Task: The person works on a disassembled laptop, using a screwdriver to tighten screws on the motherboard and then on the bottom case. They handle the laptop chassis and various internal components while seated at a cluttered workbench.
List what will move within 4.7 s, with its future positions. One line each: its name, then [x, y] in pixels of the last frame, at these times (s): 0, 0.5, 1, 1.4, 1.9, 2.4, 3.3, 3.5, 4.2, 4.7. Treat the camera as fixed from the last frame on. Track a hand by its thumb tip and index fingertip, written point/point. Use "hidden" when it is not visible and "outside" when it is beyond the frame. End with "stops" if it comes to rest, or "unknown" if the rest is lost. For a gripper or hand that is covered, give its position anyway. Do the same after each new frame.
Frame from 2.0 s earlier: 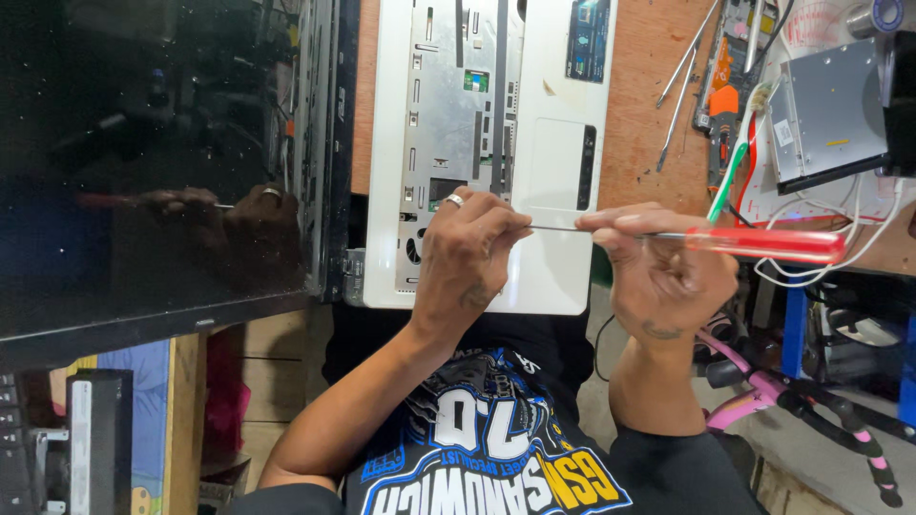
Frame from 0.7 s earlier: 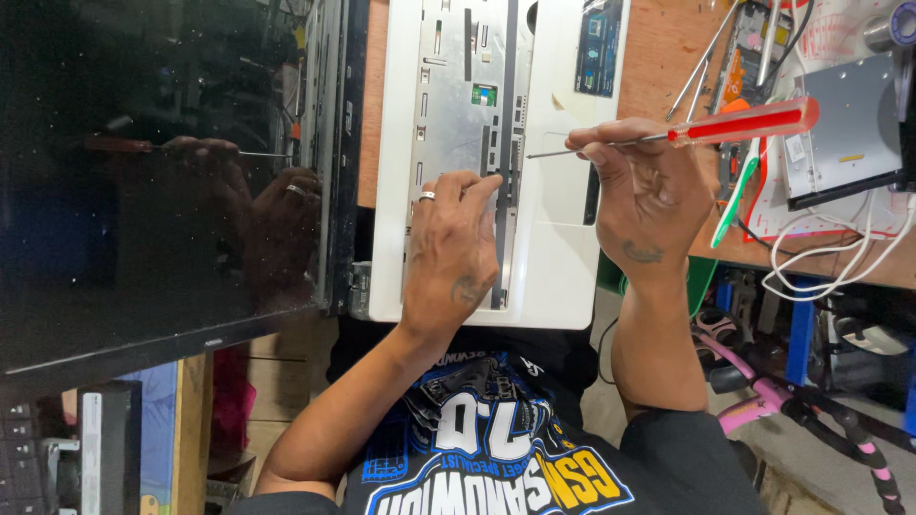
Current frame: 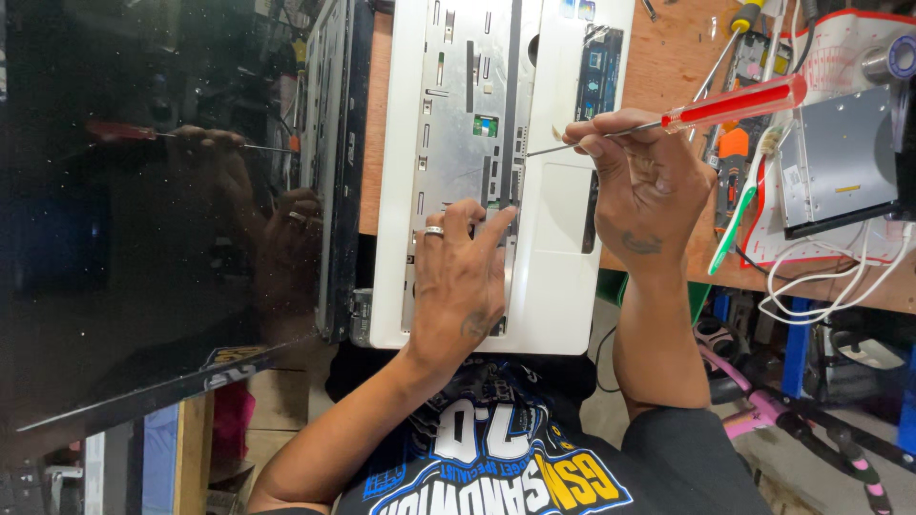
red-handled screwdriver: [667, 122] [663, 156] [649, 171] [655, 164] [648, 131] [639, 38] [498, 8] [496, 10] [467, 16] [426, 34]
left hand: [496, 254]/[507, 212] [500, 246]/[508, 212] [496, 244]/[500, 228] [498, 246]/[501, 218] [492, 276]/[495, 242] [469, 248]/[466, 213] [462, 233]/[455, 199] [463, 234]/[455, 199] [420, 153]/[407, 116] [426, 29]/[437, 16]
right hand: [591, 136]/[602, 124] [592, 167]/[601, 156] [582, 180]/[591, 170] [583, 170]/[592, 161] [566, 138]/[572, 136] [550, 67]/[558, 62] [452, 43]/[452, 33] [453, 41]/[450, 34] [411, 69]/[444, 52] [453, 60]/[457, 4]

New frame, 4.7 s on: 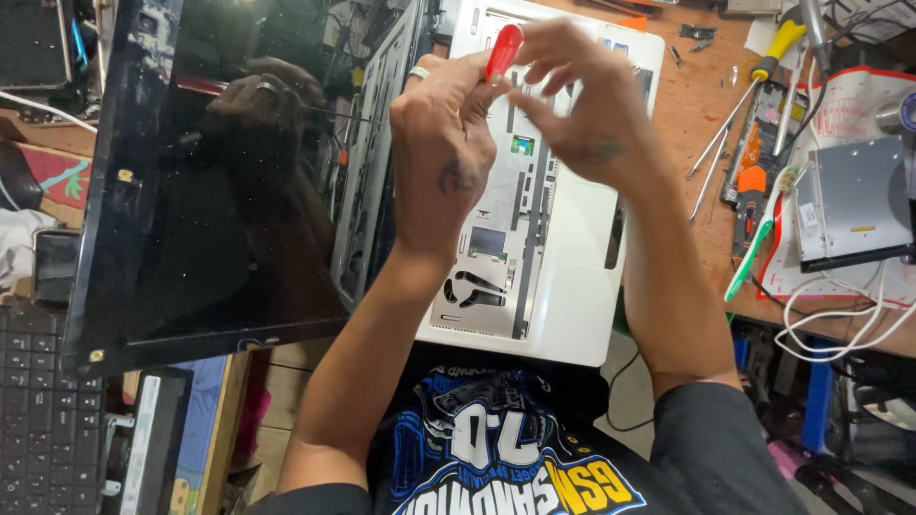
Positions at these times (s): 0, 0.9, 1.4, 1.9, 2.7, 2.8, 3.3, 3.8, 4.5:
red-handled screwdriver: [492, 74] [505, 58] [480, 64] [492, 68] [491, 57] [492, 59] [492, 54] [498, 52] [846, 110]
left hand: [493, 70]/[503, 61] [484, 78]/[500, 71] [473, 90]/[489, 85] [478, 92]/[481, 90] [477, 97]/[481, 90] [479, 98]/[483, 86] [479, 98]/[484, 85] [478, 98]/[482, 82] [498, 160]/[492, 120]
right hand: [509, 96]/[518, 51] [507, 63]/[514, 18] [479, 77]/[473, 70] [464, 76]/[500, 74] [495, 78]/[519, 19] [507, 63]/[520, 13] [501, 58]/[523, 5] [485, 56]/[523, 17] [834, 129]/outside

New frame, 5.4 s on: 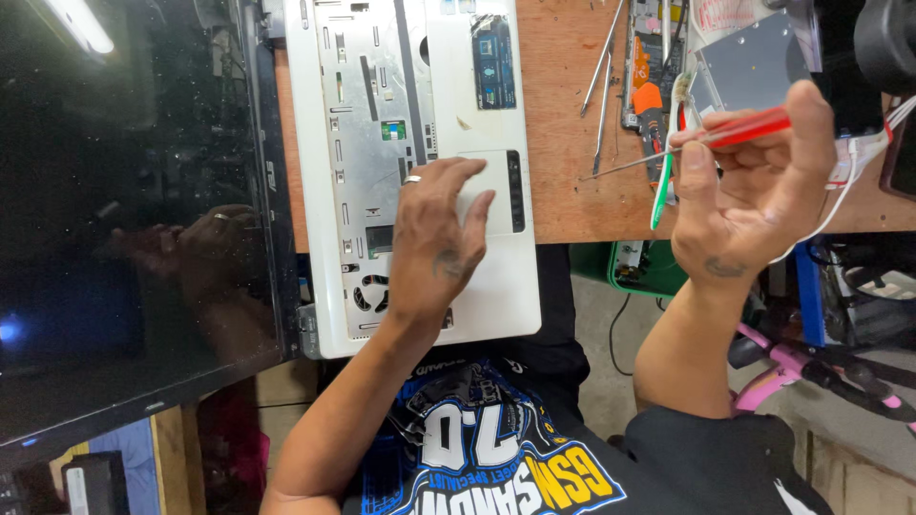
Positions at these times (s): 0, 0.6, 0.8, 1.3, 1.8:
red-handled screwdriver: [690, 145] [750, 197] [747, 198] [741, 197] [719, 197]
left hand: [487, 196]/[480, 166] [565, 213]/[559, 209] [564, 219]/[554, 207] [560, 219]/[554, 207] [545, 216]/[544, 213]
right hand: [699, 151]/[800, 101] [756, 200]/[883, 172] [753, 200]/[873, 174] [741, 201]/[843, 181] [692, 183]/[767, 162]

